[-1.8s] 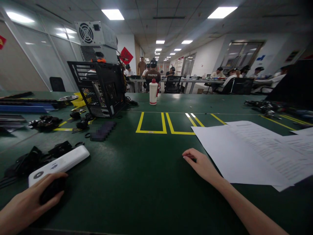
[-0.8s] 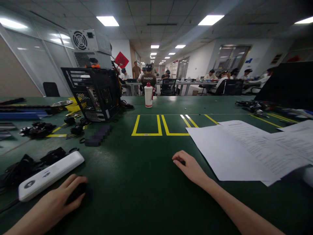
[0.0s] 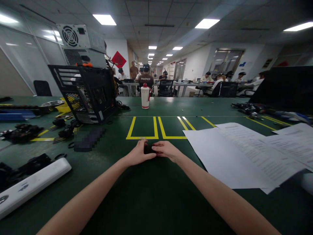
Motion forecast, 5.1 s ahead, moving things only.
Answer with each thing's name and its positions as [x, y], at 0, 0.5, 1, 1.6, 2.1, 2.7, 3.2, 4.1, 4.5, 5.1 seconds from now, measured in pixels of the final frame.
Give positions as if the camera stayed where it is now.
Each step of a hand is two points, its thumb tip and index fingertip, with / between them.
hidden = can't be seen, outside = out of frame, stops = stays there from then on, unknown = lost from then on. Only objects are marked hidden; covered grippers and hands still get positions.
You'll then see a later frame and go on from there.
black computer mouse: [149, 149] [153, 145] [156, 153] stops
left hand: [154, 154]/[151, 141] [155, 151]/[157, 139] [159, 161]/[160, 140] [160, 157]/[161, 142] stops
right hand: [153, 147]/[153, 144] [159, 146]/[159, 140] [160, 155]/[160, 143] [160, 153]/[159, 144] stops

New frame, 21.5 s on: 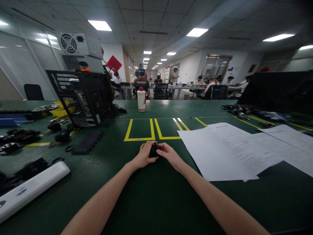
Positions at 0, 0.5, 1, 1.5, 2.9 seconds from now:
right hand: [158, 152]/[156, 147] [158, 152]/[157, 146] [158, 151]/[157, 146] [158, 152]/[157, 145] [161, 157]/[158, 147]

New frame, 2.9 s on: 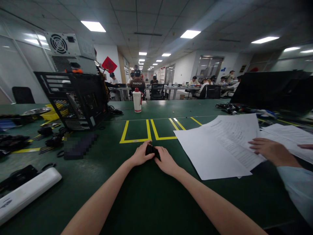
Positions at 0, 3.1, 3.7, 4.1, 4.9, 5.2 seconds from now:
right hand: [157, 158]/[154, 148] [168, 198]/[162, 188] [152, 145]/[151, 143] [155, 152]/[153, 146] stops

